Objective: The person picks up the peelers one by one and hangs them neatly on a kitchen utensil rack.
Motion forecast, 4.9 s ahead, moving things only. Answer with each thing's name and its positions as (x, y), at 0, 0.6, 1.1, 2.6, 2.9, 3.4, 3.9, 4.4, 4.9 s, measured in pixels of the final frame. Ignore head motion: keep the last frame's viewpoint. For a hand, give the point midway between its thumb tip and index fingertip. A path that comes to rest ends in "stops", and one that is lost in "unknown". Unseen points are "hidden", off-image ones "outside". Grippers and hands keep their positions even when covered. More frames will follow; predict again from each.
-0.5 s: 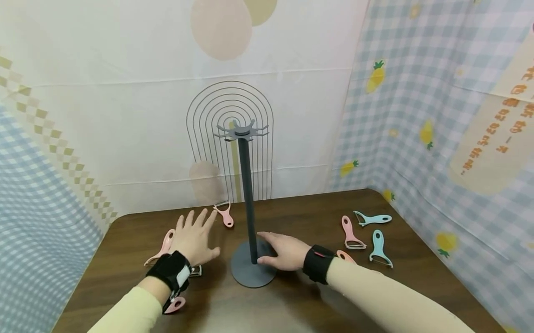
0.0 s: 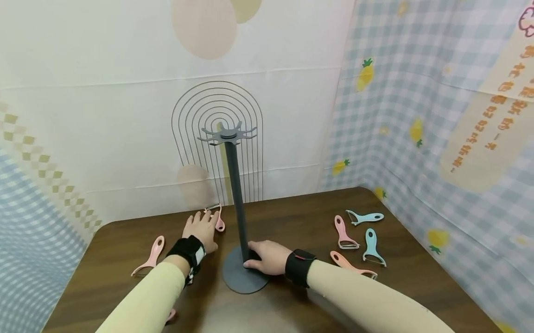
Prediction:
pink peeler: (219, 220) (214, 211) (214, 215) (196, 202) (191, 182) (186, 157) (194, 146) (211, 135) (214, 136)
left hand: (219, 228) (224, 225) (222, 233) (200, 207) (195, 189) (190, 161) (199, 150) (216, 141) (219, 141)

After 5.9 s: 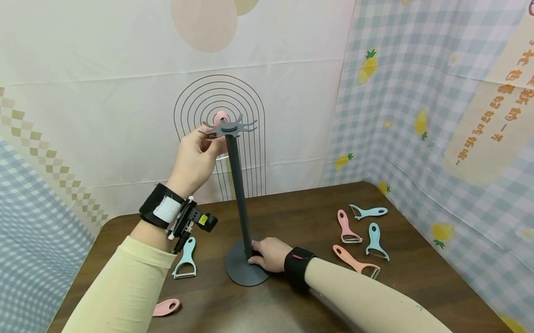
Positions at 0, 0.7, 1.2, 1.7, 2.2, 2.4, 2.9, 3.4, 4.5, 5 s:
light blue peeler: (187, 257) (187, 257) (187, 257) (187, 257) (187, 256) (187, 256) (189, 255) (192, 256) (189, 174) (198, 148)
left hand: (225, 137) (217, 155) (199, 185) (187, 248) (186, 265) (186, 265) (189, 260) (192, 259) (193, 183) (200, 161)

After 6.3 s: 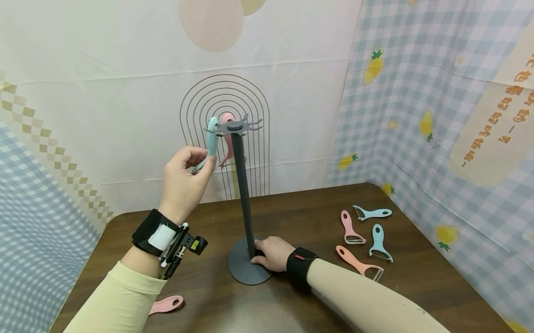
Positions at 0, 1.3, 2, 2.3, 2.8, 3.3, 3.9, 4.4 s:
light blue peeler: (212, 144) (222, 150) stops
pale pink peeler: (166, 237) (166, 237) (164, 244) (164, 246) (165, 248) (165, 250) (165, 253) (166, 254)
left hand: (213, 157) (172, 236) (164, 254) (164, 253) (163, 255) stops

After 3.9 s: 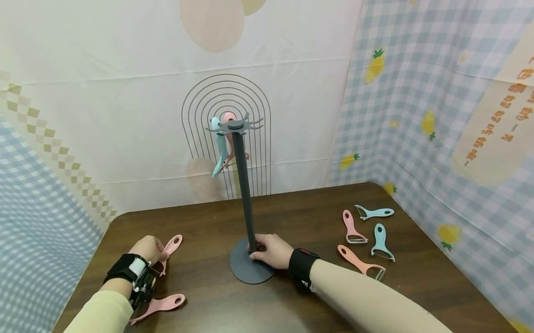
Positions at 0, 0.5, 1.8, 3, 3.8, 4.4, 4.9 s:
pale pink peeler: (167, 252) (168, 252) (181, 199) (198, 158) (206, 156) (210, 159) (220, 159)
left hand: (167, 256) (167, 256) (184, 200) (202, 157) (209, 155) (212, 158) (199, 185)

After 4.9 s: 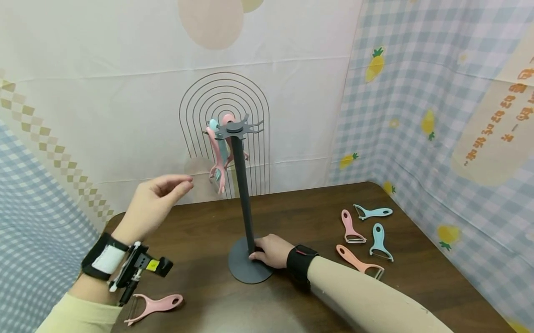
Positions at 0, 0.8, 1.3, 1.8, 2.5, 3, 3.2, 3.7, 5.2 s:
pink peeler: (154, 305) (154, 305) (157, 306) (159, 304) (158, 305) (173, 260) (176, 238) (188, 184) (219, 168)
left hand: (196, 184) (168, 292) (162, 299) (161, 302) (159, 303) (177, 259) (183, 235) (192, 183) (218, 167)

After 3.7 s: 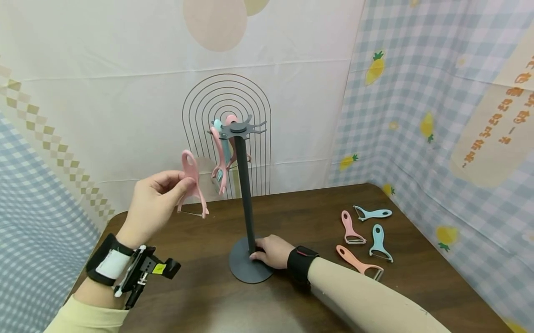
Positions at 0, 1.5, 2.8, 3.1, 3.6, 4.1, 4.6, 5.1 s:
pink peeler: (192, 183) (222, 167) (231, 164) stops
pink peeler: (350, 228) (350, 228) (350, 228) (350, 228) hidden hidden hidden (333, 216)
left hand: (195, 183) (221, 167) (208, 184) (214, 213) (255, 243) (263, 250) (264, 254) (264, 254)
right hand: (252, 253) (251, 251) (253, 252) (268, 248) (330, 222) (339, 227) (337, 218) (339, 221)

